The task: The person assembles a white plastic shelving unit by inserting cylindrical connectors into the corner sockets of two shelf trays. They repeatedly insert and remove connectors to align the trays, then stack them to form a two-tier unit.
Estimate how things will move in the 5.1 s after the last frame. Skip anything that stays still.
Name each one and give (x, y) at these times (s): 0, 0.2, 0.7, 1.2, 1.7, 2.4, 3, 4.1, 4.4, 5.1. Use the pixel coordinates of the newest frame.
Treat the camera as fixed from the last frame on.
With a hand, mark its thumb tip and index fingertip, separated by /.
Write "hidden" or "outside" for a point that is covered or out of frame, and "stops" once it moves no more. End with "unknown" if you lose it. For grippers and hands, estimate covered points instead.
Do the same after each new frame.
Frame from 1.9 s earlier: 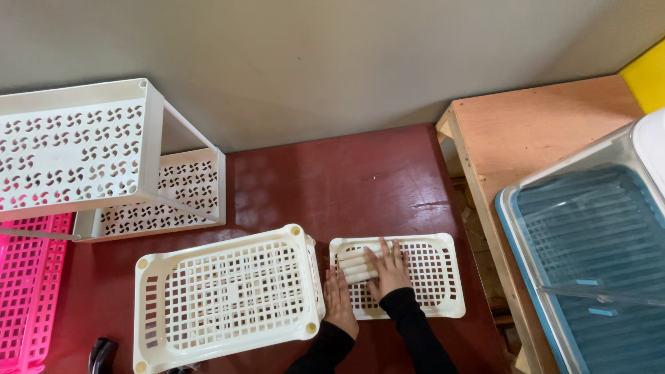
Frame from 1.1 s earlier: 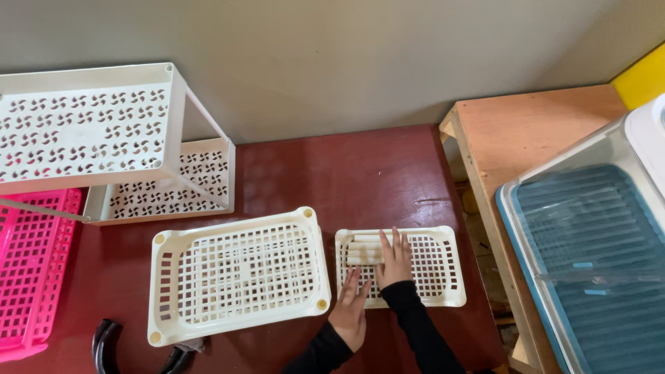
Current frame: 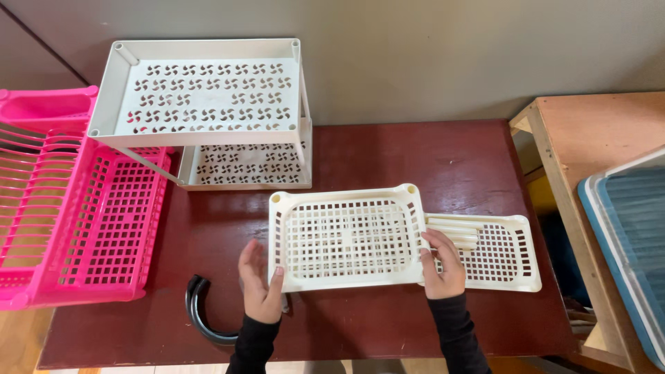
left hand: (276, 267)/(256, 242) (262, 273)/(273, 254) (270, 290)/(287, 265) (273, 288)/(293, 272) (271, 288)/(284, 268) (364, 286)/(362, 270) (365, 283)/(361, 278) (369, 284)/(367, 279) stops
right hand: (426, 251)/(426, 232) (411, 256)/(414, 237) (308, 294)/(312, 258) (324, 281)/(309, 254) (319, 294)/(321, 260) (436, 253)/(410, 245) (429, 275)/(402, 256) (433, 271)/(401, 257) (436, 272)/(402, 257) (431, 275)/(406, 263)

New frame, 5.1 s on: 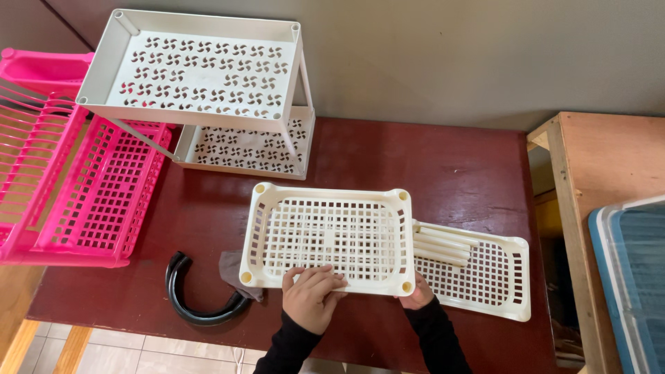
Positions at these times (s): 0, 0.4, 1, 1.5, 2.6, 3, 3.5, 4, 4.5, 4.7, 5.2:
cream lattice tray: (329, 239) (327, 237) (326, 236) (327, 235) (332, 221) (328, 224) (333, 220) stops
cream lattice tray with corner posts: (331, 244) (330, 242) (329, 242) (330, 240) (328, 225) (325, 227) (330, 225) stops
left hand: (341, 289)/(341, 284) (339, 288)/(341, 284) (341, 287)/(340, 285) (336, 289)/(335, 269) (255, 229)/(248, 205) (250, 235)/(252, 231) (264, 261)/(267, 254) (266, 280)/(280, 266) (275, 293)/(310, 261) (276, 291)/(309, 263) (275, 290)/(307, 272)
right hand: (414, 286)/(391, 269) (417, 287)/(391, 268) (417, 281)/(386, 269) (418, 274)/(396, 275) (390, 225)/(430, 205) (376, 223)/(422, 201) (360, 243)/(395, 206) (367, 260)/(388, 231) (371, 274)/(391, 237) (375, 277)/(390, 236) (373, 276)/(386, 234)

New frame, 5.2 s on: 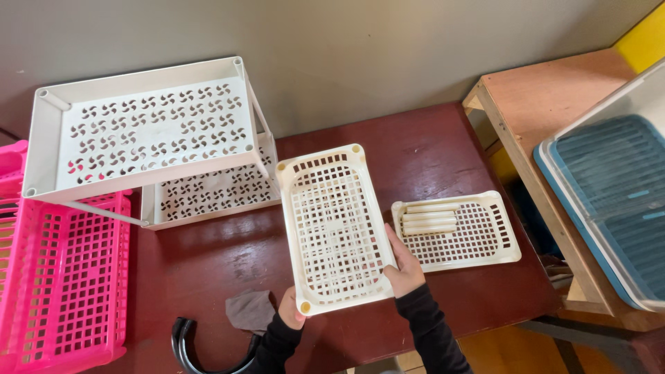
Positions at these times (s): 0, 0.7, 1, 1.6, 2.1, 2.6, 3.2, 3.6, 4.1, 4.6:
cream lattice tray: (334, 229) (332, 227) (334, 229) (335, 240) (316, 241) (319, 230) (328, 225) (325, 227) stops
cream lattice tray with corner posts: (335, 234) (334, 233) (336, 235) (338, 249) (324, 257) (326, 248) (332, 240) stops
left hand: (300, 314)/(322, 287) (298, 312)/(331, 271) (304, 310)/(333, 296) (301, 257)/(303, 240) (311, 280)/(292, 256) (324, 283)/(318, 263) (253, 281)/(262, 260) (252, 291)/(268, 253) (251, 294)/(278, 255) (255, 281)/(281, 254)
right hand: (388, 267)/(387, 225) (388, 267)/(385, 222) (393, 262)/(389, 219) (395, 253)/(389, 218) (395, 240)/(405, 215) (388, 248)/(400, 222) (399, 227)/(404, 211) stops

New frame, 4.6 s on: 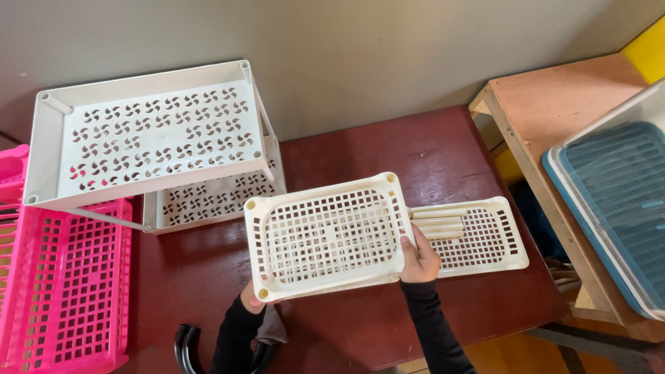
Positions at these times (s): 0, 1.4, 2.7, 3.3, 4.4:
cream lattice tray: (328, 236) (342, 225) (394, 341) (354, 327) (351, 323)
left hand: (258, 289)/(284, 260) (265, 297)/(285, 287) (316, 351)/(310, 333) (298, 333)/(289, 319) (294, 286)/(285, 275)
right hand: (404, 238)/(411, 222) (418, 231)/(424, 215) (463, 326)/(458, 291) (409, 316)/(407, 284) (338, 292)/(324, 267)

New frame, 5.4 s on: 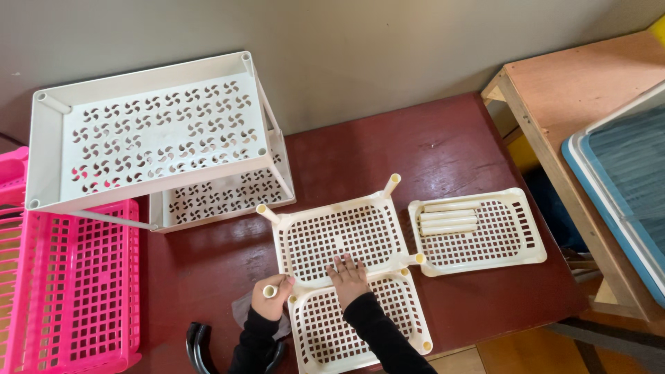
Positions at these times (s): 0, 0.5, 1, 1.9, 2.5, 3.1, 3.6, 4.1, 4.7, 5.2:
cream cylindrical connector: (272, 291) (274, 271) (334, 283) (461, 260) (458, 239) stops
left hand: (290, 276)/(292, 289) (283, 271)/(283, 266) (338, 286)/(340, 279) (382, 287)/(384, 282) (386, 285)/(380, 272) (390, 271)/(393, 262) stops
right hand: (348, 285)/(329, 264) (337, 293)/(331, 263) (349, 302)/(347, 280) (456, 263)/(455, 255) (434, 273)/(427, 257) (400, 266)/(401, 263) (398, 270)/(397, 266) (401, 269)/(403, 264) (398, 270)/(401, 266) (402, 267)/(408, 263)

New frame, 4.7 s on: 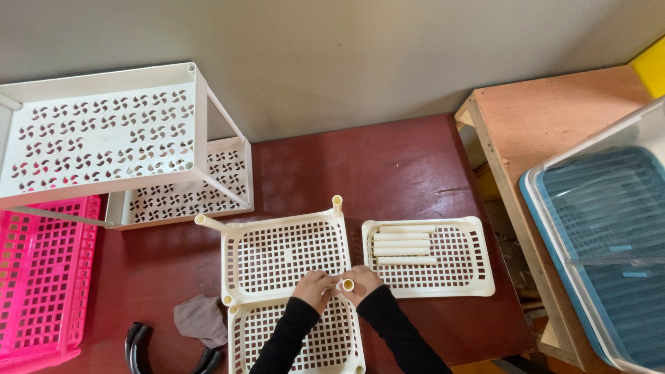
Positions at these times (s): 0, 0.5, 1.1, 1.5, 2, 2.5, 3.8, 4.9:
cream cylindrical connector: (347, 285) (348, 286) (348, 284) (348, 286) (348, 280) (344, 284) (348, 277) (359, 257)
right hand: (341, 287)/(344, 282) (340, 285)/(348, 281) (342, 285)/(350, 282) (338, 285)/(345, 277) (332, 283)/(345, 286) (324, 284)/(344, 274) (332, 268)/(338, 279) (358, 267)/(365, 258)

